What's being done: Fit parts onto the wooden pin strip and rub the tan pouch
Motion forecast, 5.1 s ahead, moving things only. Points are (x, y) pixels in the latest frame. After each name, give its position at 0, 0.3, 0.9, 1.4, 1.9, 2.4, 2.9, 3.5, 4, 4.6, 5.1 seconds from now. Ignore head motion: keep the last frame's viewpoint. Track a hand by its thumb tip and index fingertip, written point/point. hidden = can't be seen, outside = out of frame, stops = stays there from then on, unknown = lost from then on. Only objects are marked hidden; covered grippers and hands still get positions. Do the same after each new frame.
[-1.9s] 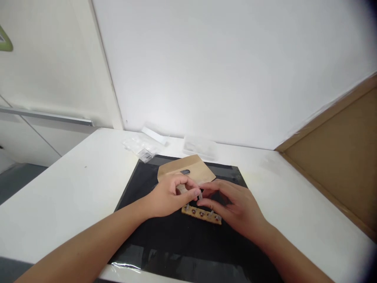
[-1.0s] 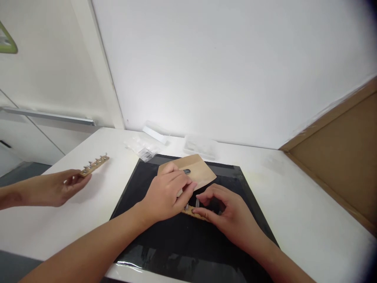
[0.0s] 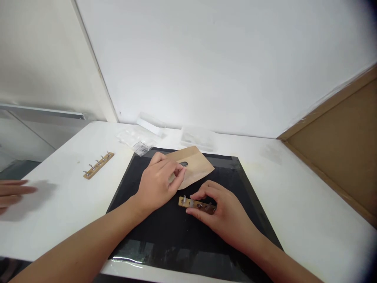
dark nail file: (182, 164) (182, 164) (182, 164) (182, 164) (182, 164) (178, 166) (175, 166) (175, 150) (172, 147) (175, 149) (185, 160)
clear nail tip: hidden hidden hidden hidden hidden hidden hidden hidden (201, 131) (185, 142) (192, 168)
left hand: (183, 170)/(181, 173) (184, 171)/(182, 175) (183, 171)/(182, 174) (183, 171)/(182, 174) (182, 170)/(181, 172) (176, 169)/(175, 168) (172, 169)/(168, 172) (167, 158)/(167, 159) (166, 155)/(166, 156) (171, 157)/(173, 154) (183, 168)/(189, 162)
right hand: (190, 208)/(195, 202) (191, 207)/(196, 200) (192, 206)/(198, 203) (192, 209)/(196, 200) (192, 210)/(196, 197) (211, 175)/(213, 182) (225, 145)/(218, 145) (201, 143)/(202, 143) (200, 130)/(205, 133) (186, 143)/(186, 144) (193, 164)/(197, 170)

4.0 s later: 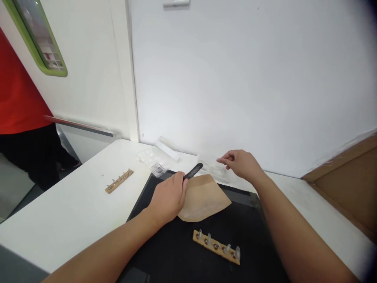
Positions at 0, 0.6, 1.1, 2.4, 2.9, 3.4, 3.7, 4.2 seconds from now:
dark nail file: (191, 174) (194, 177) (206, 190) (204, 189) (202, 188) (203, 190) (194, 177) (185, 173)
clear nail tip: (219, 161) (208, 172) (212, 199) (209, 198) (208, 195) (209, 197) (200, 184) hidden
left hand: (185, 181)/(184, 182) (191, 184)/(191, 181) (204, 199)/(210, 193) (205, 197)/(205, 199) (203, 196)/(203, 198) (205, 189)/(201, 196) (197, 184)/(194, 186) (186, 176)/(187, 177)
right hand: (218, 160)/(222, 163) (209, 174)/(207, 174) (214, 196)/(217, 203) (213, 196)/(214, 199) (212, 196)/(213, 199) (216, 199)/(215, 203) (217, 198)/(219, 202) (223, 194)/(228, 197)

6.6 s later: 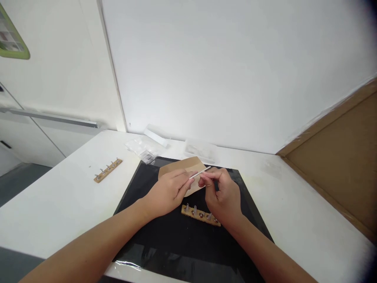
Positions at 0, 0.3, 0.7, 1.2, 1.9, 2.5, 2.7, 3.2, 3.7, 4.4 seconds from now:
dark nail file: (197, 174) (196, 176) (195, 172) (195, 173) (195, 172) (196, 169) (195, 170) (194, 168) (196, 167) (163, 161)
clear nail tip: (200, 178) (203, 173) (200, 171) (201, 171) (197, 174) (197, 168) (194, 172) (195, 170) (197, 170) (194, 172)
left hand: (193, 180)/(194, 187) (195, 182)/(192, 193) (192, 177)/(190, 190) (192, 178)/(191, 190) (192, 179)/(194, 186) (191, 178)/(193, 184) (190, 178)/(192, 185) (189, 179)/(193, 177) (181, 182)/(190, 168) (159, 161)/(160, 153)
right hand: (204, 175)/(204, 177) (207, 171)/(206, 174) (204, 172)/(200, 172) (202, 173)/(202, 174) (198, 172)/(200, 178) (198, 171)/(199, 176) (197, 170)/(198, 176) (198, 170)/(198, 176) (197, 170)/(198, 177) (196, 172)/(195, 173)

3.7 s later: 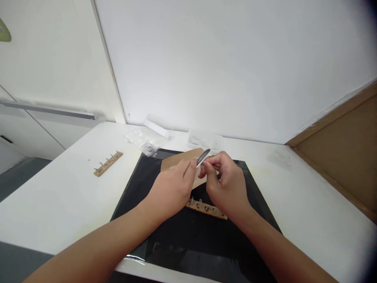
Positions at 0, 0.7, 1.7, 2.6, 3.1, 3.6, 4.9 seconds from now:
dark nail file: (200, 160) (164, 153) (149, 174) stops
clear nail tip: (202, 163) (199, 165) (199, 174) (214, 184) (228, 186) (223, 195) (219, 203)
left hand: (184, 175)/(194, 160) (160, 153)/(161, 146) (201, 172)/(199, 169) (189, 162)/(195, 167) (214, 207)/(211, 200) (213, 208)/(208, 207) (210, 206)/(212, 203)
right hand: (202, 163)/(204, 170) (201, 165)/(200, 165) (198, 179)/(200, 182) (210, 191)/(212, 181) (226, 190)/(224, 181) (221, 202)/(221, 191) (218, 214)/(217, 202)

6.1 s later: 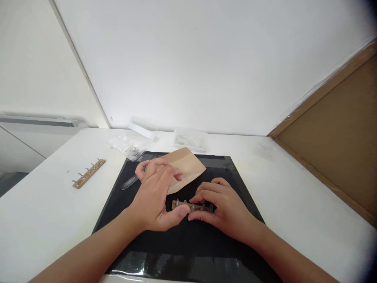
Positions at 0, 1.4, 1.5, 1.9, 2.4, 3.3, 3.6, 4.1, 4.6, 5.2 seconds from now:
left hand: (189, 203)/(183, 177) (190, 205)/(183, 176) (190, 205)/(183, 176) (189, 202)/(182, 176) (188, 201)/(182, 177) (184, 196)/(174, 165) (185, 198)/(175, 166) (185, 199)/(175, 168) stops

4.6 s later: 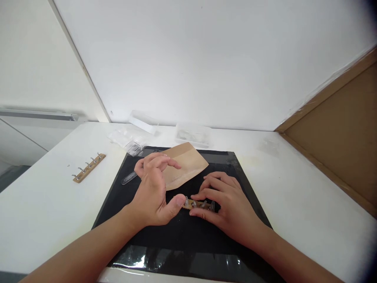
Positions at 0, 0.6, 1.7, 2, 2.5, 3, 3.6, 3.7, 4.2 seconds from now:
clear nail tip: (194, 204) (191, 204) (194, 193) (194, 193) (194, 193) (192, 190) (203, 184) (206, 186) (201, 198)
left hand: (188, 198)/(176, 163) (188, 199)/(176, 163) (189, 215)/(187, 196) (190, 218)/(189, 197) (194, 225)/(192, 190) (190, 205)/(185, 175) (187, 196)/(183, 173) (186, 191)/(187, 181) (193, 201)/(200, 198)
right hand: (191, 212)/(194, 199) (192, 211)/(195, 201) (203, 201)/(202, 203) (203, 201)/(200, 199) (205, 188)/(202, 189) (195, 192)/(189, 186) (204, 182)/(205, 183) (210, 186)/(210, 186) (207, 203)/(204, 204)

